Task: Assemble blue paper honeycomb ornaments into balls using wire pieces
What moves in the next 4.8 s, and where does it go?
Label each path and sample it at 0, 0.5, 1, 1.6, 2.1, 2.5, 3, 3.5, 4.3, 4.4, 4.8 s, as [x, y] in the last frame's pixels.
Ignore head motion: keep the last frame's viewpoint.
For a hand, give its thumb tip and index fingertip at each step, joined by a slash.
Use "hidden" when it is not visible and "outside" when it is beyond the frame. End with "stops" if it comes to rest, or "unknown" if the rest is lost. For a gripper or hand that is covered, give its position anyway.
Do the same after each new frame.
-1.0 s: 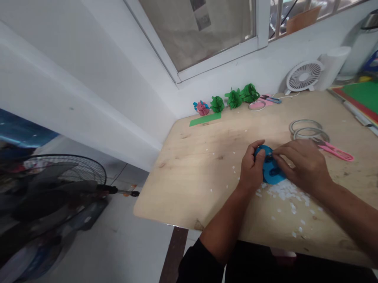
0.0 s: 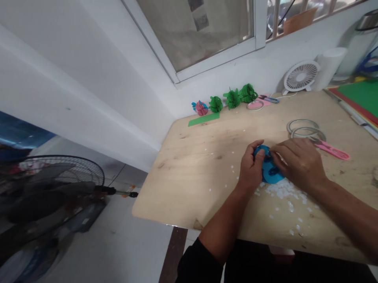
blue paper honeycomb ornament: [269, 164] [269, 164] [270, 163] [272, 166] [275, 158] [275, 160] [267, 161] [263, 160] [260, 152] stops
left hand: [264, 148]/[264, 142] [261, 147]/[260, 141] [261, 147]/[261, 141] [268, 150]/[268, 143] [279, 159]/[280, 146] [277, 158]/[278, 145] [255, 145]/[256, 139] [253, 142]/[248, 137] [265, 152]/[253, 142] stops
right hand: [272, 153]/[270, 157] [283, 146]/[281, 149] [277, 148]/[273, 147] [267, 155]/[268, 152] [275, 158]/[272, 156] [274, 157]/[270, 154] [270, 152]/[265, 152] [263, 162]/[263, 160] [264, 155]/[263, 151] stops

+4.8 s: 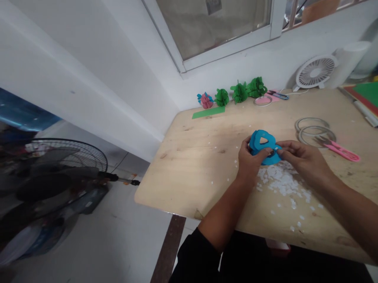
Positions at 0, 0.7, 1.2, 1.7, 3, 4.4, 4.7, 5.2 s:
left hand: [274, 148]/[257, 137] [270, 150]/[254, 136] [271, 150]/[254, 136] [270, 150]/[254, 137] [271, 151]/[256, 138] [272, 147]/[257, 136] [262, 140]/[248, 133] [258, 140]/[250, 132]
right hand: [273, 150]/[272, 147] [275, 153]/[271, 151] [274, 151]/[272, 151] [273, 152]/[271, 152] [275, 150]/[275, 154] [279, 147]/[270, 140] [271, 155]/[270, 134] [270, 158]/[265, 138]

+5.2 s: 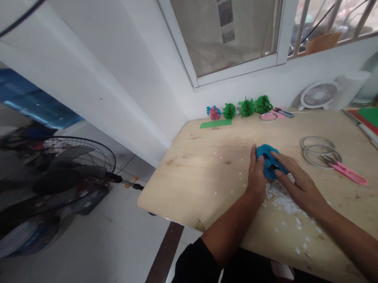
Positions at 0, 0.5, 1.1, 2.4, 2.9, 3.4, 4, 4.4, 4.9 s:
left hand: [263, 154]/[255, 146] [266, 155]/[259, 146] [271, 160]/[261, 148] [266, 162]/[267, 162] [266, 161]/[268, 157] [262, 161]/[266, 157] [265, 161]/[266, 162] [266, 160]/[266, 162] [272, 164]/[270, 159]
right hand: [275, 173]/[270, 152] [273, 176]/[266, 158] [272, 176]/[273, 152] [275, 172]/[271, 160] [276, 172]/[272, 161] [276, 172]/[272, 161] stops

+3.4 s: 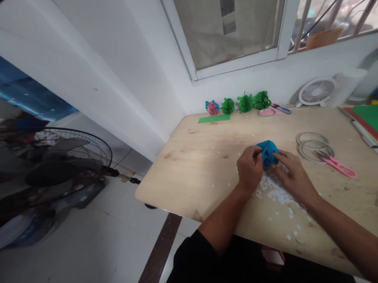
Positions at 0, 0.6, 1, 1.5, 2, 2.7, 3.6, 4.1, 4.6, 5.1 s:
left hand: [259, 155]/[263, 151] [262, 155]/[263, 156] [263, 154]/[262, 156] [268, 158]/[266, 154] [260, 158]/[263, 154] [265, 158]/[268, 155] [265, 159]/[267, 155] [268, 158]/[269, 158] [265, 158]/[268, 155] [260, 158]/[262, 157]
right hand: [272, 165]/[268, 156] [271, 166]/[267, 156] [271, 166]/[267, 157] [270, 167]/[266, 158] [269, 168]/[264, 158] [277, 158]/[273, 147] [278, 161]/[277, 156] [278, 160]/[275, 158] stops

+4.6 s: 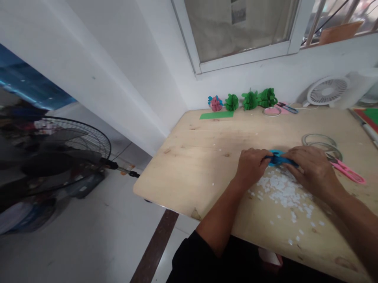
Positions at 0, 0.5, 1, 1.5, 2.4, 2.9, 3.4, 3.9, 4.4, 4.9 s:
blue paper honeycomb ornament: [277, 159] [276, 158] [277, 159] [280, 160] [280, 151] [281, 146] [289, 146] [284, 156] [282, 157] [279, 157]
left hand: [269, 159]/[272, 157] [263, 159]/[266, 158] [267, 160]/[267, 160] [276, 165]/[272, 169] [267, 158]/[267, 160] [272, 159]/[271, 166] [273, 159]/[274, 160] [267, 148]/[270, 147] [270, 151]/[273, 149] [268, 151]/[270, 146]
right hand: [283, 164]/[280, 160] [283, 163]/[279, 160] [283, 163]/[280, 157] [281, 164]/[280, 163] [292, 157]/[295, 139] [280, 158]/[277, 160] [289, 159]/[289, 159] [296, 164]/[285, 165] [296, 162]/[289, 162] [292, 160]/[284, 162]

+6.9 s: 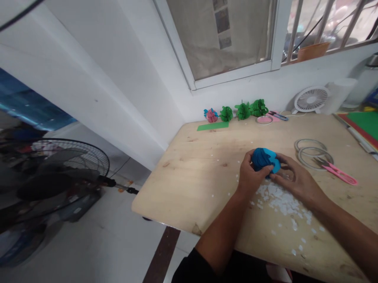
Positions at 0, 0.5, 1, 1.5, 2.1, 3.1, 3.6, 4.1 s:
left hand: [275, 167]/[262, 153] [273, 170]/[261, 150] [272, 172]/[261, 149] [271, 171]/[264, 151] [270, 171]/[265, 152] [265, 171]/[268, 155] [263, 170]/[265, 155] [263, 169]/[264, 155]
right hand: [270, 173]/[272, 157] [275, 169]/[273, 161] [274, 171]/[272, 164] [275, 172]/[272, 166] [274, 171]/[272, 170] [274, 171]/[267, 166] [287, 160]/[282, 157] [328, 159]/[327, 159]

